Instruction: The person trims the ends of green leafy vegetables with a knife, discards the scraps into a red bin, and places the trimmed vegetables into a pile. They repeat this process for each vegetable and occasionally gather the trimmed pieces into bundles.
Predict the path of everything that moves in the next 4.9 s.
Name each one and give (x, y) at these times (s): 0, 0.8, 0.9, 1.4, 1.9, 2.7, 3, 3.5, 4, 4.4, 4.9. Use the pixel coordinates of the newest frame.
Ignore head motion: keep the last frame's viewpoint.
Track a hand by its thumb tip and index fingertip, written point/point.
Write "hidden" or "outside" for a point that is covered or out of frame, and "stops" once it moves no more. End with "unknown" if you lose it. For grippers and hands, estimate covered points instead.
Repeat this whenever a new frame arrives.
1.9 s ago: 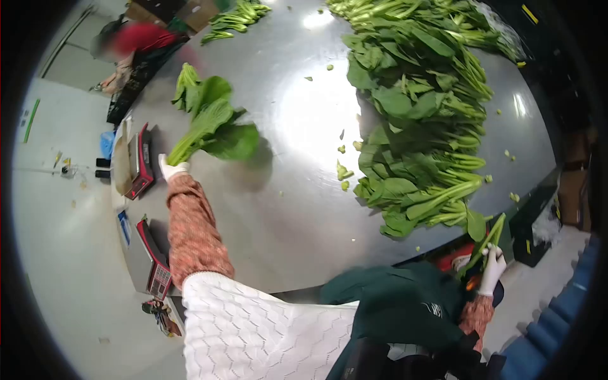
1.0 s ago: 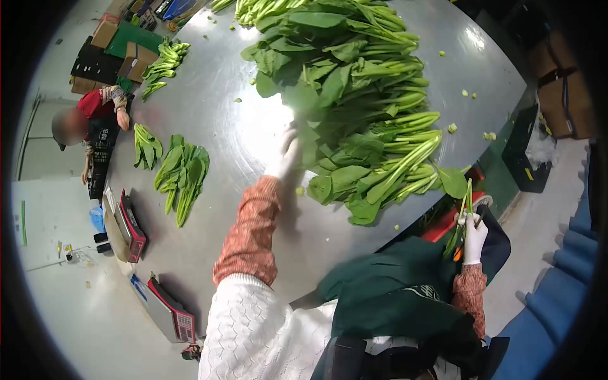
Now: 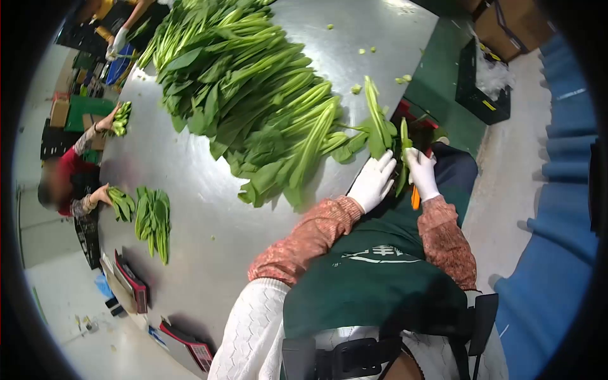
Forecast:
orange-handled knife: (414, 188) (401, 147) (398, 147) (384, 145) (381, 171) (356, 141) (370, 162) (389, 154) (374, 170) (434, 132) (375, 152)
bunch of leafy greens: (309, 157) (298, 148) (299, 147) (320, 156) (337, 184) (299, 172) (303, 175) (317, 172) (334, 193) (229, 206) (225, 218)
loose green stalk: (404, 152) (387, 139) hidden hidden hidden hidden hidden hidden hidden hidden hidden
loose leafy stalks: (376, 119) (394, 115) stops
handful of loose leaves: hidden hidden hidden hidden hidden hidden hidden hidden (371, 180) (387, 163) hidden
left hand: (387, 185)/(392, 167) (326, 125)/(319, 116) (324, 126)/(318, 120) (355, 153)/(356, 146) (355, 182)/(355, 174) (321, 177)/(314, 156) (327, 171)/(324, 156) (332, 176)/(332, 162) (349, 201)/(346, 183) (222, 188)/(219, 179) (220, 194)/(217, 186)
right hand: (408, 151)/(409, 151) (392, 148)/(391, 138) (390, 145)/(386, 135) (379, 143)/(375, 137) (372, 173)/(381, 173) (337, 159)/(343, 155) (357, 160)/(354, 152) (377, 152)/(372, 147) (354, 190)/(357, 180) (421, 138)/(431, 122) (362, 150)/(357, 145)

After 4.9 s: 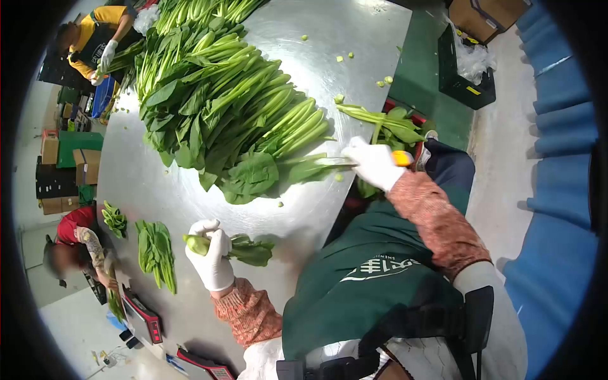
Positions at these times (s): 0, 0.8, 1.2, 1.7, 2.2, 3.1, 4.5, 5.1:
orange-handled knife: (366, 161) (339, 114) (361, 153) (348, 159) (337, 170) (407, 141) (372, 198) (338, 204)
bunch of leafy greens: (226, 248) (243, 222) (295, 190) (293, 189) (292, 194) (241, 212) (294, 215) (193, 229)
left hand: (218, 228)/(213, 221) (264, 207)/(250, 193) (311, 186)/(303, 166) (306, 187)/(300, 170) (304, 194)/(299, 171) (273, 203)/(264, 186) (324, 211)/(322, 192) (140, 259)/(135, 248)
right hand: (353, 161)/(347, 156) (318, 131)/(319, 127) (345, 155)/(340, 144) (351, 168)/(337, 149) (316, 183)/(313, 161) (401, 158)/(402, 129) (348, 192)/(356, 185) (298, 228)/(293, 188)

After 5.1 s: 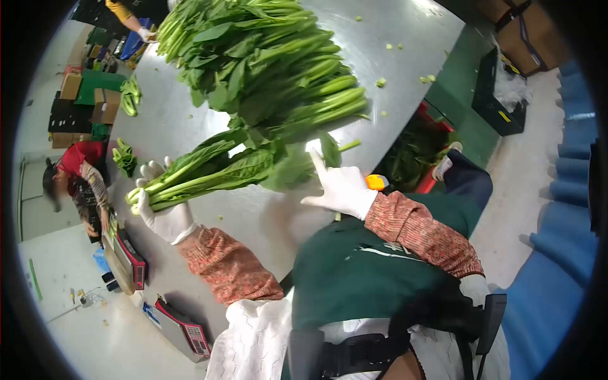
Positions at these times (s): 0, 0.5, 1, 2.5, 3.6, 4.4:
orange-handled knife: (361, 181) (419, 155) (369, 103) (413, 149) (398, 126) (384, 144)
bunch of leafy greens: (209, 173) (226, 171) (189, 192) (365, 166) (199, 192) (157, 205)
small leaf with stalk: (331, 150) (397, 156) hidden hidden hidden hidden
left hand: (145, 193)/(142, 180) (163, 188)/(163, 181) (186, 174)/(181, 168) (356, 195)/(359, 174) (213, 185)/(209, 181) (152, 232)/(165, 230)
right hand: (315, 197)/(319, 155) (413, 159)/(410, 141) (362, 107)/(357, 91) (383, 158)/(366, 137) (390, 136)/(395, 108) (379, 147)/(375, 132)

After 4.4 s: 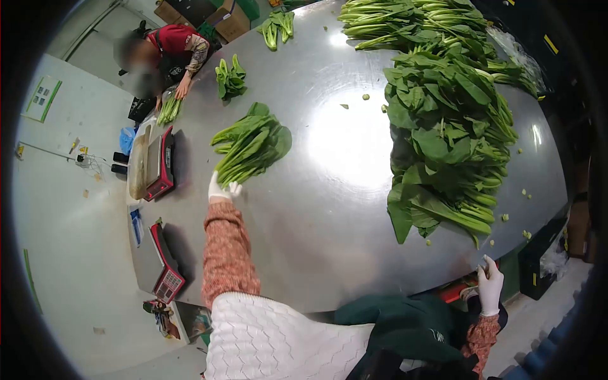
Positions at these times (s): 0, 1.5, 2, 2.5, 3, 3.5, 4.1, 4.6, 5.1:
orange-handled knife: (485, 270) (486, 260) (507, 290) (476, 297) (484, 279) (491, 277) (487, 268) (508, 251) (504, 284)
bunch of leafy greens: (445, 209) (439, 217) (431, 250) (431, 256) (430, 255) (418, 239) (390, 225) (404, 241) (444, 255)
broad leaf with long stalk: hidden hidden hidden hidden hidden hidden (451, 286) (484, 293) (484, 293)
left hand: (215, 173)/(226, 180) (326, 221)/(322, 211) (473, 286)/(497, 273) (461, 275)/(471, 267) (462, 271)/(473, 263) (451, 256)/(468, 241) (437, 239)/(434, 233) (439, 253)/(451, 246) (480, 269)/(496, 262)
right hand: (480, 269)/(485, 257) (475, 250)/(482, 243) (499, 282)/(494, 283) (476, 294)/(487, 278) (479, 279)/(488, 260) (481, 275)/(481, 268) (481, 269)/(486, 260) (496, 246)/(494, 246) (498, 276)/(501, 269)

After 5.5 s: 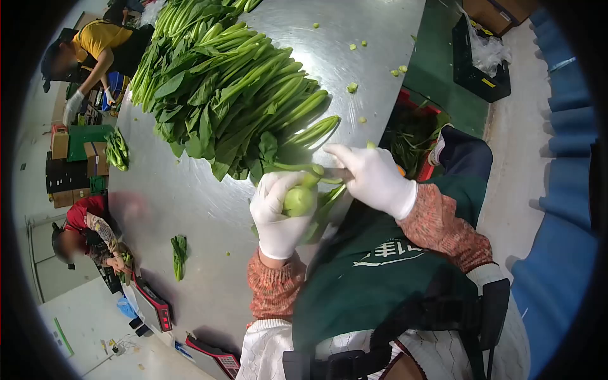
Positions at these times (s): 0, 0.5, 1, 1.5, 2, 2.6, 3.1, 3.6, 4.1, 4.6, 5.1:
orange-handled knife: (344, 173) (352, 167) (359, 168) (355, 116) (361, 145) (356, 149) (348, 154) (338, 169) (338, 105) (359, 103) (359, 146)
bunch of leafy greens: (297, 196) (299, 196) (299, 195) (304, 191) (279, 180) (196, 220) (298, 201) (300, 193) (203, 203) (194, 222) (306, 193)
left hand: (309, 191)/(305, 178) (319, 189)/(311, 177) (316, 186)/(312, 175) (325, 182)/(321, 164) (282, 179)/(276, 165) (209, 201)/(198, 192) (302, 192)/(298, 171) (310, 184)/(301, 170) (211, 205)/(194, 192) (209, 211)/(194, 202) (328, 210)/(322, 191)
right hand: (349, 169)/(332, 149) (325, 173)/(329, 176) (345, 146)/(337, 150) (349, 126)/(361, 122) (350, 151)/(357, 155) (340, 130)/(333, 119) (320, 160)/(322, 147) (344, 166)/(324, 139) (334, 109)/(329, 103) (337, 117)/(331, 102) (331, 163)/(316, 134)

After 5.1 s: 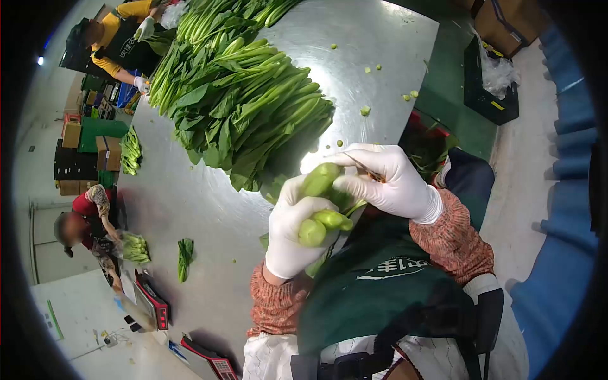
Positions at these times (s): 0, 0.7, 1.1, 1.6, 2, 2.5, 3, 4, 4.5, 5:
orange-handled knife: (369, 172) (364, 166) (330, 159) (373, 184) (346, 200) hidden hidden (417, 158) (400, 155) (361, 174)
bunch of leafy greens: (319, 211) (304, 213) (266, 208) (197, 239) (216, 239) (198, 251) (168, 232) (153, 227) stops
large pile of leafy greens: (250, 114) (250, 114) (250, 114) (250, 114) (250, 114) (250, 114) (250, 114) (257, 115) (257, 113) (269, 145)
broad leaf with long stalk: (320, 241) (320, 241) (320, 241) (320, 241) (283, 227) (382, 160) (395, 172) hidden hidden hidden
left hand: (337, 226)/(333, 210) (324, 233)/(322, 217) (288, 212)/(278, 197) (146, 265)/(140, 251) (173, 265)/(173, 261) (179, 279)/(192, 277) (169, 248)/(159, 251) (217, 114)/(201, 80) (223, 137)/(221, 108) (263, 220)/(262, 197)
right hand: (343, 185)/(331, 159) (338, 189)/(314, 158) (303, 168)/(307, 162) (330, 202)/(321, 156) (332, 210)/(315, 201) (410, 164)/(402, 144) (418, 178)/(412, 151) (414, 156)/(412, 144) (388, 128)/(382, 123) (340, 148)/(340, 145)

